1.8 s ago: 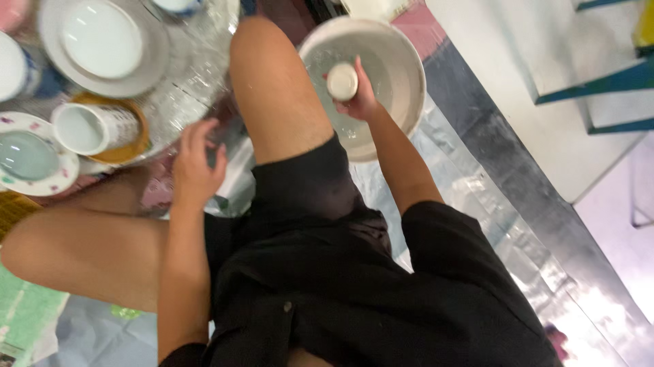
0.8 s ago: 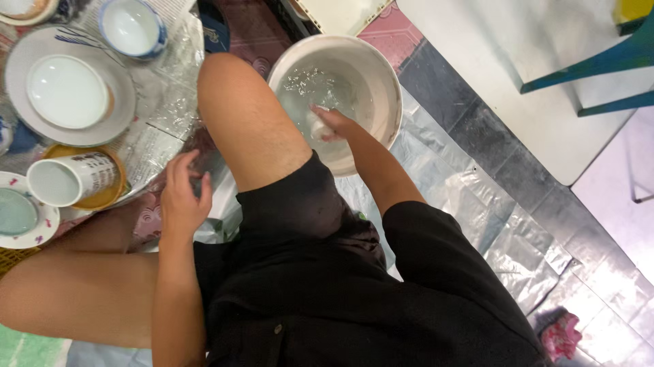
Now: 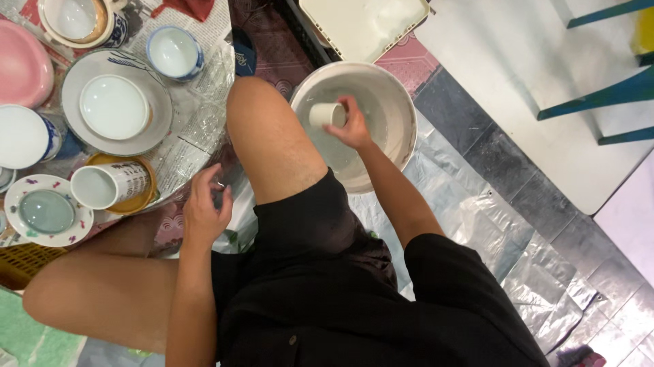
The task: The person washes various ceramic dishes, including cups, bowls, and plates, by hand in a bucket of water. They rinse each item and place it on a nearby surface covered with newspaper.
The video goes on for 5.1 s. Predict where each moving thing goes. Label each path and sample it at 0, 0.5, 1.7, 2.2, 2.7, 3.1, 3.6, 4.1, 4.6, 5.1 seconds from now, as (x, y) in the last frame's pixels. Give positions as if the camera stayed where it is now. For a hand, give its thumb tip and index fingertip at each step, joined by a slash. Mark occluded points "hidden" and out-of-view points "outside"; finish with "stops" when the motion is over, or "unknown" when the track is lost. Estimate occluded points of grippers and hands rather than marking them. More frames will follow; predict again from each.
small cream cup with blue print: (327, 115) (338, 113) (350, 108) (365, 102) (358, 122) (364, 131) (368, 118) (365, 135) (62, 183) outside
left hand: (228, 190)/(216, 165) (226, 188)/(214, 165) (225, 192)/(211, 166) (221, 191)/(206, 169) (229, 200)/(214, 174) (226, 207)/(212, 186) (330, 172)/(341, 138) (360, 150)/(372, 94) (138, 181)/(55, 143) (51, 152)/outside
right hand: (326, 127)/(338, 104) (357, 97)/(327, 112) (355, 105)/(359, 95) (392, 96)/(357, 99) (367, 109)/(360, 115) (383, 122)/(360, 132) (364, 128)/(381, 104) (433, 124)/(459, 106) (340, 70)/(359, 16) (127, 260)/(91, 230)

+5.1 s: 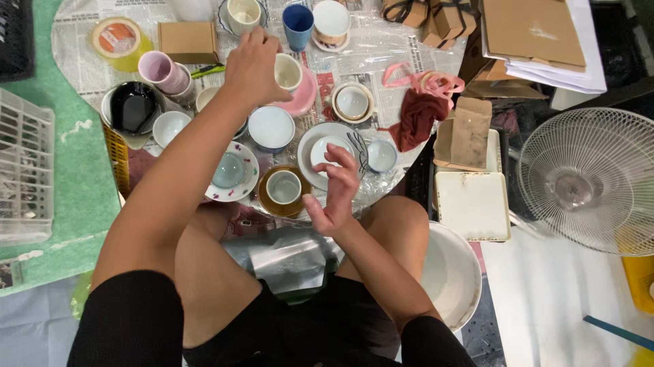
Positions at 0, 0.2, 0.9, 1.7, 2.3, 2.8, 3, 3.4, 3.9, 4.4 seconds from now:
small cream cup with blue print: (286, 72) (288, 64) (300, 61) (291, 53) (291, 53) hidden hidden hidden hidden hidden
tall blue ceramic cup: (297, 25) (297, 25) (297, 25) (301, 16) (331, 78) (413, 218) (450, 233) (415, 239) (380, 225) (381, 218)
left hand: (286, 94)/(279, 52) (280, 83)/(275, 42) (294, 85)/(292, 45) (286, 13)/(285, 12) (314, 108)/(314, 104) (335, 236)/(355, 217) (318, 232)/(329, 219) (300, 219)/(307, 201) (296, 225)/(303, 203) (298, 218)/(305, 198)
right hand: (308, 194)/(333, 166) (317, 187)/(339, 161) (311, 186)/(328, 157) (310, 175)/(322, 150) (315, 164)/(357, 128) (384, 238)/(398, 211) (466, 257)/(439, 228) (440, 248)/(420, 231) (386, 219)/(390, 224) (379, 226)/(403, 213)

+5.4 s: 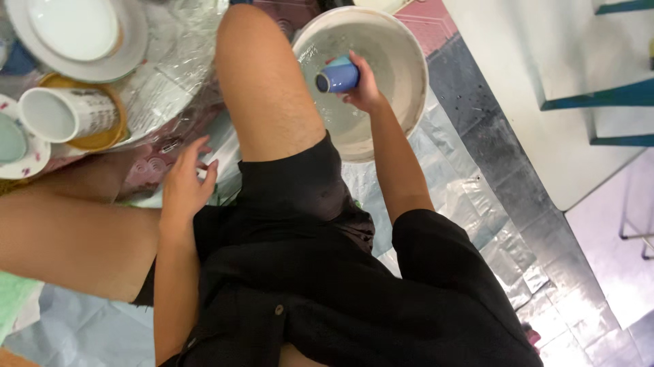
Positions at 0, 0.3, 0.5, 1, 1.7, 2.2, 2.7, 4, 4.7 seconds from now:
tall blue ceramic cup: (338, 77) (332, 103) (334, 87) (330, 64) (330, 73) (340, 65) (329, 82) (355, 62) (345, 82)
right hand: (353, 53)/(332, 67) (330, 82)/(336, 92) (323, 90)/(338, 69) (340, 58)/(336, 44) (330, 63)/(336, 47) (325, 79)/(346, 49) (323, 97)/(331, 63) (378, 35)/(332, 49) (336, 83)/(351, 70)

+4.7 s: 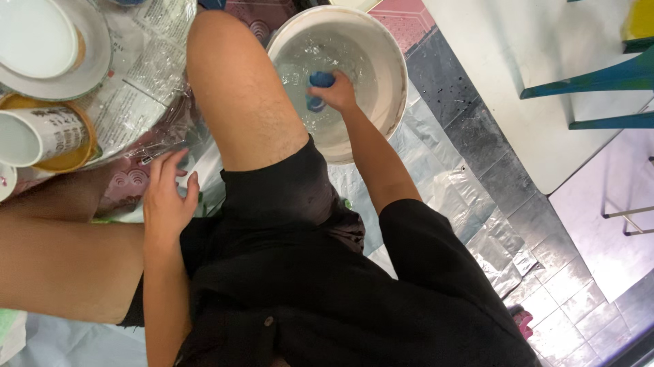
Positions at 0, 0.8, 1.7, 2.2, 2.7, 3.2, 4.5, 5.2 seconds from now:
tall blue ceramic cup: (320, 89) (353, 50) (346, 78) (337, 78) (340, 70) outside outside outside
left hand: (193, 176)/(185, 151) (182, 183)/(165, 159) (184, 181)/(171, 158) (186, 183)/(173, 159) (179, 191)/(157, 161) (189, 185)/(175, 154) (203, 203)/(189, 180) (175, 188)/(159, 157)
right hand: (311, 91)/(324, 77) (370, 49)/(335, 56) (366, 64)/(336, 77) (358, 65)/(337, 76) (346, 63)/(358, 48) outside outside outside

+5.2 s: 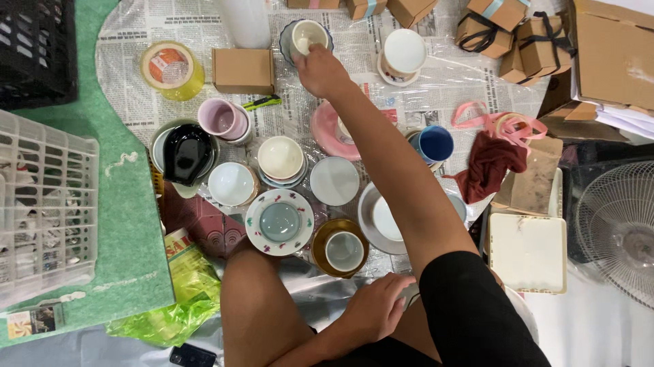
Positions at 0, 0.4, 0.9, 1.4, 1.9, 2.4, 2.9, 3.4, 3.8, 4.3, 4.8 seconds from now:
plain cream ceramic cup: (309, 39) (299, 35) (375, 252) (372, 281) (403, 322) (517, 331) (436, 275) (426, 271) (484, 308) (503, 326) (490, 309)
left hand: (403, 303)/(412, 279) (403, 307)/(410, 278) (377, 284)/(406, 277) (340, 251)/(376, 251) (371, 272)/(396, 266) (383, 299)/(391, 280) (381, 285)/(389, 267) (444, 363)/(467, 347) (450, 306)/(492, 290) (454, 318)/(492, 290) (445, 300)/(475, 285)
right hand: (296, 58)/(307, 66) (303, 62)/(303, 61) (392, 259)/(391, 263) (385, 338)/(410, 318) (375, 336)/(413, 289) (499, 330)/(522, 296) (414, 275)/(442, 263) (407, 276)/(429, 260) (444, 295)/(473, 282) (474, 319)/(512, 304) (487, 313)/(480, 299)

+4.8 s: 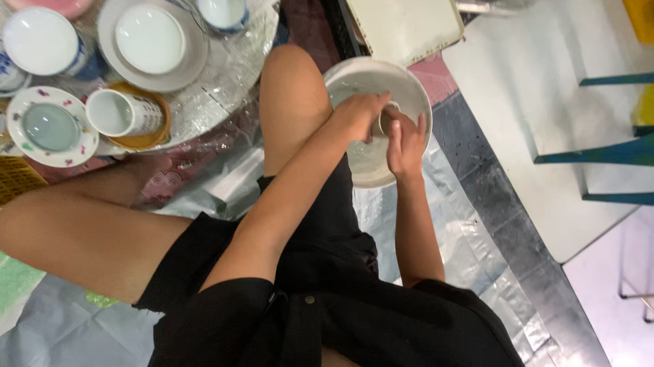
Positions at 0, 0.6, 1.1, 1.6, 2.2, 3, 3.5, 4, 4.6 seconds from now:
plain cream ceramic cup: (387, 117) (378, 120) (375, 118) (374, 130) (370, 117) (373, 128) (376, 137) (375, 119) hidden
left hand: (365, 140)/(384, 104) (359, 142)/(372, 106) (371, 139)/(363, 113) (372, 127)/(371, 116) (373, 122)/(383, 104) (370, 120)/(382, 99) (374, 119)/(387, 94) stops
right hand: (394, 123)/(387, 115) (368, 135)/(371, 136) (390, 109)/(367, 106) (379, 120)/(360, 116) (358, 114)/(352, 122) (349, 120)/(363, 104) (373, 129)/(368, 127) (360, 121)/(365, 122) (351, 128)/(358, 117)

